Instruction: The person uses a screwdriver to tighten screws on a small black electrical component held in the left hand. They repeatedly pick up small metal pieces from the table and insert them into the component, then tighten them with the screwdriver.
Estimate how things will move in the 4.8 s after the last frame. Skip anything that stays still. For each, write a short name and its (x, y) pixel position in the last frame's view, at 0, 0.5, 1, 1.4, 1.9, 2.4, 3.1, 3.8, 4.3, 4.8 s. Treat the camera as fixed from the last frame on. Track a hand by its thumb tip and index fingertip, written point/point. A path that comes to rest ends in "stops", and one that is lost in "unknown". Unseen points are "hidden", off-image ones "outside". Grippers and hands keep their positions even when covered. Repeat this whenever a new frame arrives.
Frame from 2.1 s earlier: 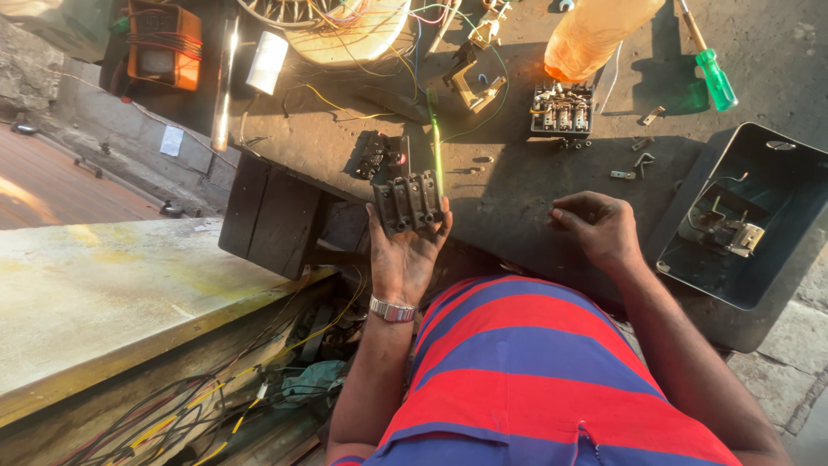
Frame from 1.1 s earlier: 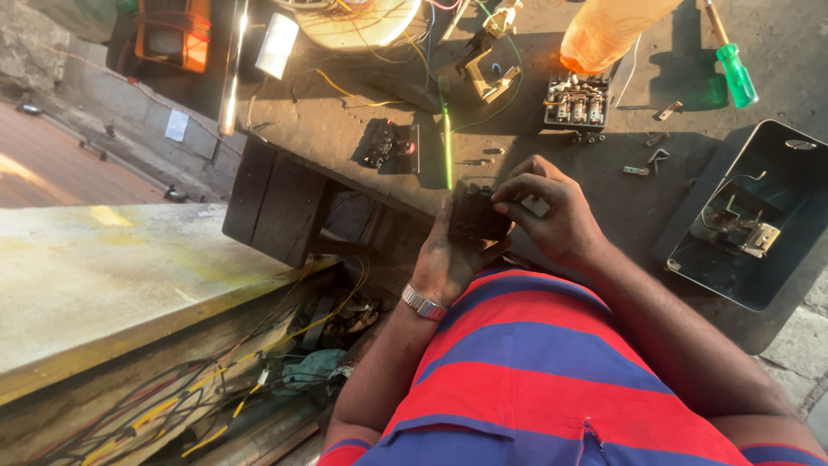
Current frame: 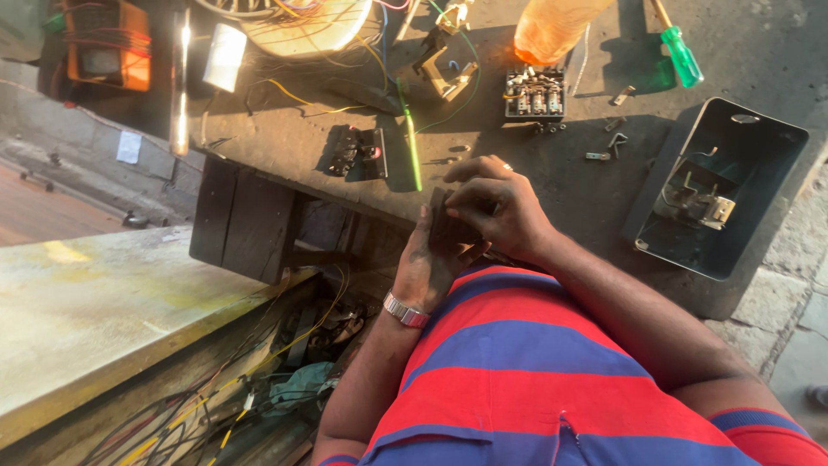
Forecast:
black ribbed electrical component: (452, 224) (462, 223) (468, 210) (469, 202) (461, 195) (461, 201) (500, 230) (505, 225) (507, 224) (513, 221)
green-handled screwdriver: (664, 17) (664, 17) (664, 17) (667, 7) (551, 203) (525, 221) (580, 272) (587, 269) (595, 273) (605, 273)
left hand: (419, 209)/(458, 200) (430, 205)/(466, 203) (428, 198)/(470, 193) (429, 192)/(464, 180) (424, 188)/(447, 178) (422, 195)/(453, 185) (469, 219)/(487, 216) (480, 213)/(496, 214) (481, 214)/(495, 212) (491, 212)/(502, 208)
right hand: (453, 213)/(454, 203) (463, 212)/(466, 203) (609, 92)/(607, 73) (651, 32)/outside (581, 240)/(565, 210) (544, 257)/(524, 221) (587, 295)/(584, 273) (589, 290)/(594, 266) (591, 293)/(597, 261) (607, 299)/(618, 265)

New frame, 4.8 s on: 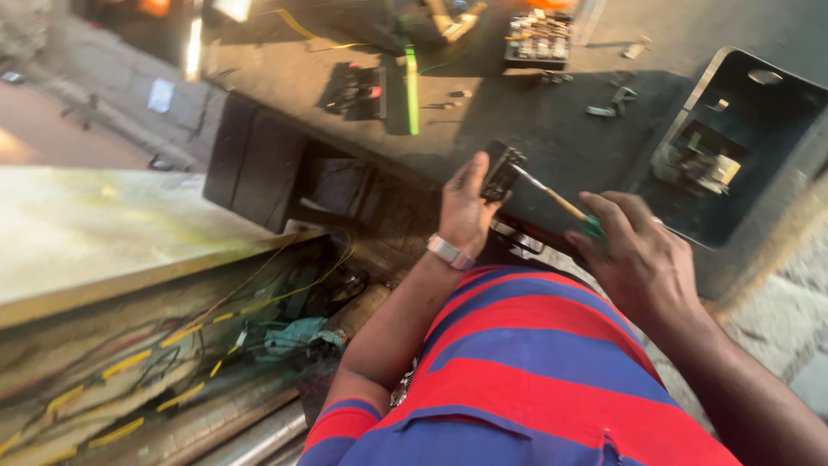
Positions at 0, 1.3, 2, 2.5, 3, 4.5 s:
black ribbed electrical component: (501, 171) (500, 171) (497, 176) (496, 172) (500, 174) (507, 141)
green-handled screwdriver: (571, 208) (572, 214) (574, 212) (577, 213) (589, 206) (581, 183)
left hand: (478, 158)/(491, 158) (479, 155)/(492, 159) (475, 156)/(487, 169) (476, 156)/(488, 167) (481, 159)/(492, 167) (498, 128)/(508, 130)
right hand: (575, 243)/(590, 207) (573, 242)/(579, 213) (573, 244)/(581, 215) (573, 235)/(587, 198) (594, 247)/(589, 211) (595, 222)/(594, 191)

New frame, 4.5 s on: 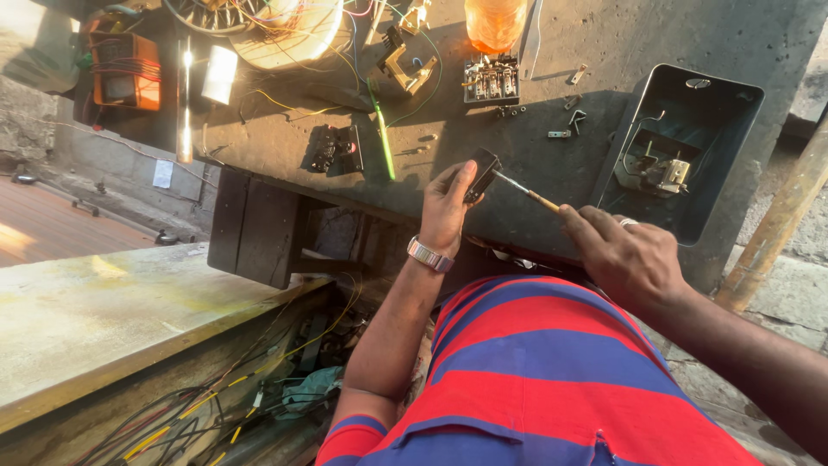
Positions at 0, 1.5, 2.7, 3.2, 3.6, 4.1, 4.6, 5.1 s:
black ribbed electrical component: (480, 175) (469, 172) (466, 176) (467, 181) (465, 182) (465, 187) (457, 189) (442, 205)
green-handled screwdriver: (550, 206) (545, 207) (544, 202) (542, 209) (544, 212) (545, 218) (552, 203) (590, 11)
left hand: (469, 165)/(480, 165) (456, 162)/(466, 160) (448, 165)/(461, 169) (446, 170)/(462, 171) (445, 170)/(457, 175) (444, 173)/(456, 180) (426, 178)/(450, 175) (413, 191)/(434, 176)
right hand: (574, 238)/(566, 210) (550, 227)/(561, 197) (555, 232)/(556, 212) (550, 234)/(551, 213) (554, 234)/(558, 207) (543, 238)/(549, 211) (558, 226)/(562, 200) (599, 50)/(579, 25)

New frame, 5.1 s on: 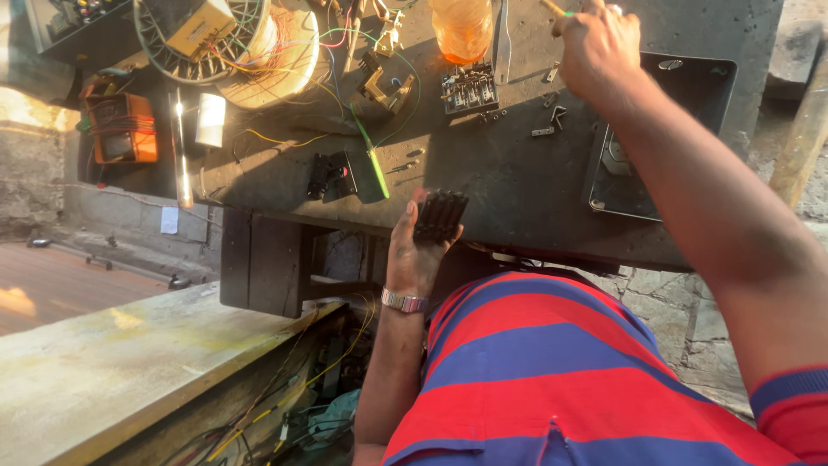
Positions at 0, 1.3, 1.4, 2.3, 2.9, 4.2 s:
black ribbed electrical component: (440, 216) (445, 183) (440, 183) (432, 179) (440, 179) (456, 203)
small metal terminal strip: (542, 132) (462, 156) (455, 163) (434, 162) (432, 160) hidden
left hand: (409, 207)/(428, 189) (424, 184)/(437, 171) (427, 185)/(436, 168) (429, 185)/(435, 171) (420, 181)/(428, 164) (422, 186)/(451, 183)
right hand: (572, 45)/(549, 24) (478, 158)/(473, 148) (467, 161)/(463, 162) (442, 158)/(448, 164) (445, 166)/(438, 157) (553, 26)/outside

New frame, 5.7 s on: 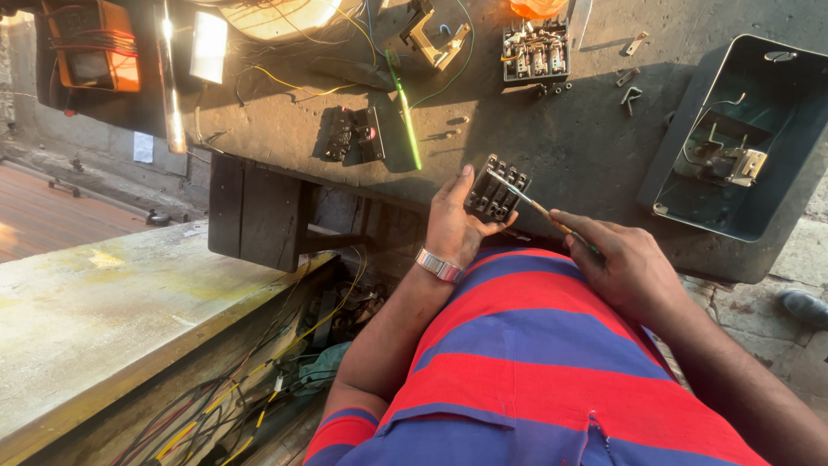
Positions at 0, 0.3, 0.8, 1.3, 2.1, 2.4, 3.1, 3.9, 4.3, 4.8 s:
black ribbed electrical component: (495, 190) (492, 190) (485, 189) (489, 188) (481, 182) (494, 186) (501, 195) (452, 179) (483, 180) (500, 171)
green-handled screwdriver: (555, 221) (553, 225) (547, 221) (546, 214) (561, 223) (574, 231) (598, 241) (542, 238) (557, 245) (567, 244)
left hand: (464, 169)/(482, 171) (464, 169)/(478, 171) (458, 170)/(472, 171) (453, 168)/(470, 169) (468, 172)/(476, 173) (486, 171)/(494, 172) (504, 189)/(497, 180) (451, 167)/(446, 163) (495, 176)/(488, 172) (514, 166)/(508, 165)
right hand: (569, 246)/(555, 211) (561, 251)/(553, 216) (560, 247)/(550, 211) (560, 239)/(546, 206) (575, 252)/(576, 211) (582, 262)/(587, 227) (601, 259)/(601, 242) (537, 257)/(543, 226) (563, 267)/(579, 243) (574, 258)/(591, 242)

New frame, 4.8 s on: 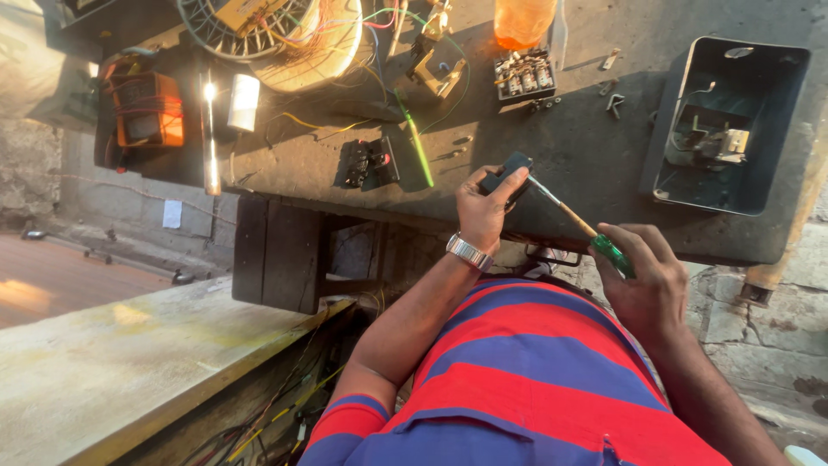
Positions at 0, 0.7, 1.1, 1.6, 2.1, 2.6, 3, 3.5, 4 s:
black ribbed electrical component: (508, 179) (500, 184) (505, 192) (503, 195) (501, 196) (492, 199) (494, 185) (503, 188) (518, 182)
green-handled screwdriver: (581, 224) (561, 234) (567, 232) (564, 231) (570, 234) (551, 240) (617, 209) (622, 212) (647, 198)
left hand: (521, 172)/(515, 173) (514, 177)/(506, 173) (497, 173)/(500, 177) (494, 175)/(498, 178) (499, 180)/(500, 183) (487, 182)/(489, 185) (454, 164)/(484, 157) (464, 170)/(492, 164) (480, 166)/(505, 158)
right hand: (591, 245)/(604, 226) (570, 262)/(562, 239) (585, 269)/(580, 244) (575, 265)/(573, 243) (579, 265)/(576, 241) (567, 255)/(553, 237) (627, 243)/(624, 215) (632, 241)/(629, 216) (656, 227)/(649, 197)

